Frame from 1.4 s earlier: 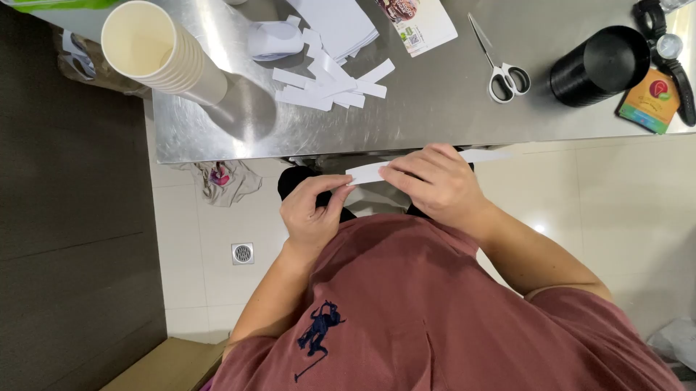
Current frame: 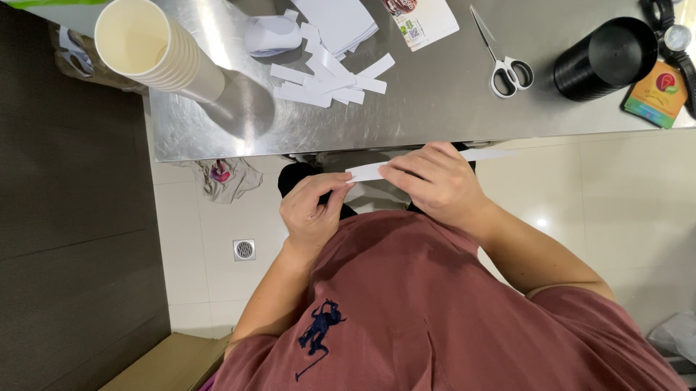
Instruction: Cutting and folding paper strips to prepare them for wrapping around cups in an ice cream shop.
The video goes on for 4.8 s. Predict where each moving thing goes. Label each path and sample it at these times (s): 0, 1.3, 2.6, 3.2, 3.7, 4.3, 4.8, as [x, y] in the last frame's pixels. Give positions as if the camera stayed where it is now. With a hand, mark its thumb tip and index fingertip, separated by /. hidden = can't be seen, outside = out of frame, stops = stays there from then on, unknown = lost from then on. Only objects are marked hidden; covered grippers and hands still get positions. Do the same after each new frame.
white-handled scissors: [499, 63] [499, 63] [500, 60] [419, 112] [366, 102] [361, 99] [353, 92]
curved printed paper cup label: [375, 171] [391, 142] [289, 121] [296, 120] [299, 120] [298, 117] [307, 118]
left hand: [350, 178]/[346, 184] [387, 197]/[380, 190] [268, 137]/[255, 124] [271, 129]/[260, 116] [277, 125]/[266, 112] [276, 123]/[266, 111] [286, 119]/[276, 106]
right hand: [401, 166]/[384, 171] [434, 96]/[424, 109] [498, 82]/[512, 67] [411, 117]/[408, 101] [373, 125]/[364, 97] [371, 124]/[359, 96] [364, 116]/[352, 90]

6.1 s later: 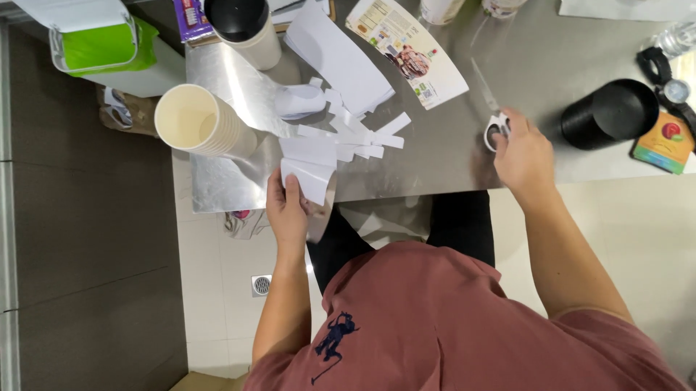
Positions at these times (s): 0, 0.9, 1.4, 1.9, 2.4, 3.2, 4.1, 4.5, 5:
white-handled scissors: [494, 113] [502, 132] stops
curved printed paper cup label: [310, 174] [378, 206] [446, 172] [469, 169] [325, 162] [389, 186] [421, 168] [414, 175] [411, 174]
curved printed paper cup label: [409, 55] [409, 55] [409, 55] [409, 55] [409, 55] [409, 55] [409, 55] [402, 53] [388, 44]
left hand: [289, 177]/[288, 166] [327, 188]/[332, 165] [214, 128]/[212, 125] [447, 252]/[424, 179] [335, 205]/[334, 179] [350, 193]/[372, 175] [402, 183]/[402, 157] [397, 206]/[397, 186] [325, 225]/[323, 212]
right hand: [496, 136]/[507, 113] [421, 198]/[416, 193] [470, 186]/[470, 180] [449, 194]/[444, 187] [392, 204]/[382, 189] [484, 145]/[429, 153] [471, 174]/[479, 157] [441, 94]/[455, 73] [406, 77]/[436, 46]

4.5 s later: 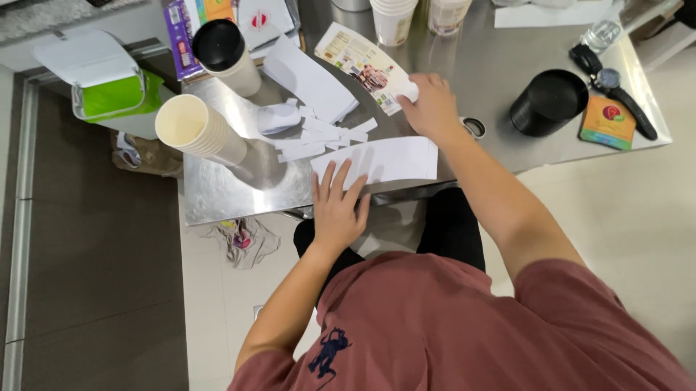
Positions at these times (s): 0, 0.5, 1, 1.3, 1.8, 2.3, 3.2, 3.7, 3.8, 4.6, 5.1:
curved printed paper cup label: [376, 161] [362, 157] stops
curved printed paper cup label: [365, 68] [354, 65] [348, 74] [350, 203] [355, 221] [349, 211] [355, 205] [356, 205] [356, 205] [356, 204] [333, 212]
left hand: [369, 195]/[365, 176] [303, 216]/[300, 204] [302, 203]/[280, 179] [300, 191]/[281, 181] [333, 211]/[329, 207] [340, 215]/[339, 215] [336, 221]/[332, 223] [334, 219]/[333, 225] [335, 219]/[332, 225] [333, 218]/[330, 226] [329, 207]/[332, 216]
right hand: [401, 97]/[411, 79] [372, 88]/[395, 60] [405, 72]/[399, 68] [396, 183]/[383, 174] [369, 212]/[349, 206] [386, 206]/[359, 205] [376, 212]/[353, 211] [375, 213]/[353, 212] [375, 213]/[355, 211] [373, 212]/[353, 211] [346, 219]/[332, 209]

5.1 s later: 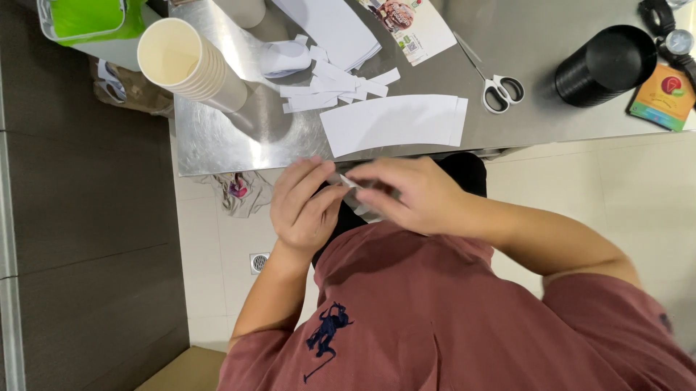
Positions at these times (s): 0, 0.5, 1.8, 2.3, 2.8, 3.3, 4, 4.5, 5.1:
white-handled scissors: [488, 81] [488, 81] [491, 77] [511, 69] [394, 103] [359, 95] [360, 99] [359, 95] [398, 75]
curved printed paper cup label: [350, 185] [363, 166] [292, 130] [290, 125] [298, 117] [300, 114] [301, 116] [312, 110] [296, 117]
left hand: [343, 176]/[346, 186] [359, 196]/[359, 203] [286, 146]/[258, 128] [282, 138]/[259, 123] [293, 125]/[271, 113] [295, 121]/[273, 113] [294, 125]/[273, 118] [307, 119]/[286, 110] [293, 117]/[268, 109]
right hand: [361, 192]/[346, 178] [388, 121]/[373, 129] [510, 97]/[501, 73] [521, 97]/[525, 76] [398, 120]/[391, 104] [370, 117]/[362, 94] [376, 120]/[367, 99] [366, 114]/[358, 93] [394, 84]/[385, 64]

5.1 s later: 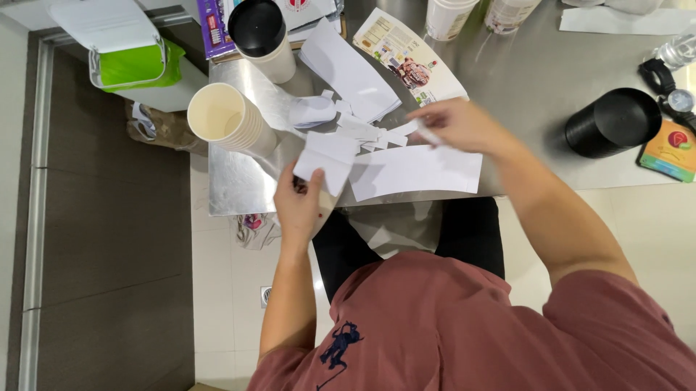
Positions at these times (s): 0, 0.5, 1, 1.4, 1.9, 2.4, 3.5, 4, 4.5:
white-handled scissors: [422, 130] [524, 112] stops
curved printed paper cup label: [325, 165] [319, 192] [382, 185] [402, 168] stops
left hand: [323, 166]/[299, 158] [276, 200]/[317, 170] [368, 199]/[393, 200] [398, 187]/[417, 184] [404, 191]/[421, 184] [405, 190]/[415, 183] [343, 209]/[354, 204] stops
right hand: [418, 137]/[408, 119] [525, 125]/[536, 113] [480, 147]/[421, 162] [457, 125]/[446, 129] [459, 136]/[452, 136] [500, 131]/[492, 126] [426, 95]/[464, 72] [430, 96]/[462, 69] [432, 94]/[460, 76]

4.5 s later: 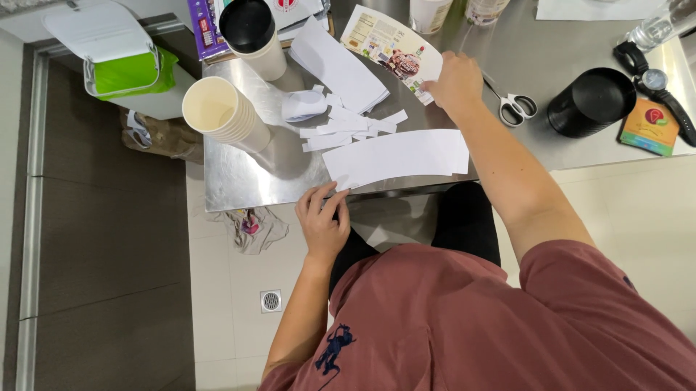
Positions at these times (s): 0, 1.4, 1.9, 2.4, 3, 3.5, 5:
curved printed paper cup label: [396, 56] [386, 219] [393, 202] [426, 189] [428, 191] [383, 241] [392, 186]
left hand: [338, 197]/[347, 192] [353, 200]/[344, 196] [358, 213]/[355, 219] [361, 221]/[352, 227] [361, 217]/[354, 227] [369, 207]/[365, 217] [376, 196]/[364, 192]
right hand: [420, 87]/[445, 68] [402, 222]/[388, 211] [428, 202]/[399, 202] [425, 209]/[396, 205] [427, 208]/[396, 204] [372, 204]/[369, 210] [437, 147]/[422, 156]

